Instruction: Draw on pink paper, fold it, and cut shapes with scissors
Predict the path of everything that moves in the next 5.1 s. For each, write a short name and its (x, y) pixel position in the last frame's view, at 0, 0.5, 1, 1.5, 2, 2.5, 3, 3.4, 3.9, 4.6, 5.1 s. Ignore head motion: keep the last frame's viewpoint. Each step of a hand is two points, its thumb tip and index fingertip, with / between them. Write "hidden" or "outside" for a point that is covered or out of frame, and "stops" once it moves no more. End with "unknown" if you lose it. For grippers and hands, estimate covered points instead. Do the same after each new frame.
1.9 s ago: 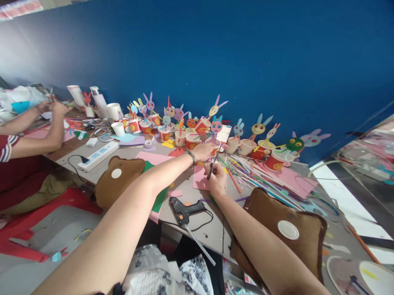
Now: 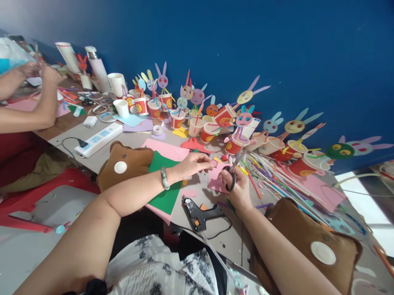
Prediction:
left hand: (219, 165)/(212, 168) (215, 159)/(209, 163) stops

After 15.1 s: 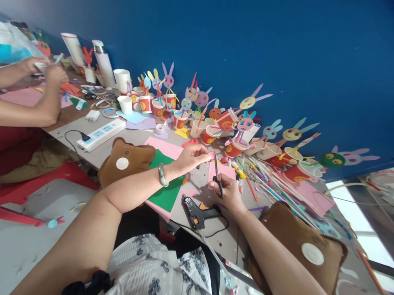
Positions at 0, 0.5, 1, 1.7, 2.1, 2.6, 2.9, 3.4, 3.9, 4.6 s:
left hand: (214, 155)/(207, 159) (216, 157)/(209, 162) (217, 161)/(207, 165) stops

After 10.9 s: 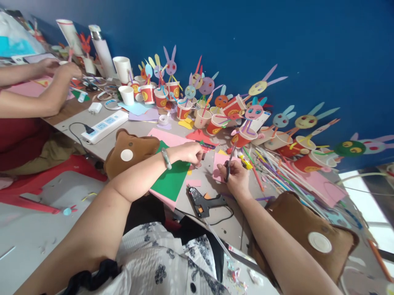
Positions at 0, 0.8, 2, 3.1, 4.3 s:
narrow pink paper scrap: (194, 183) (194, 183) (194, 183) (215, 165) (220, 162)
left hand: (198, 166)/(196, 166) (199, 170)/(200, 169) (200, 175)/(202, 177) (216, 166)/(220, 162) (220, 164)/(219, 158)
right hand: (216, 164)/(223, 169) (216, 163)/(224, 170) (216, 162)/(224, 169) (214, 169)/(220, 171) (225, 168)/(227, 168)

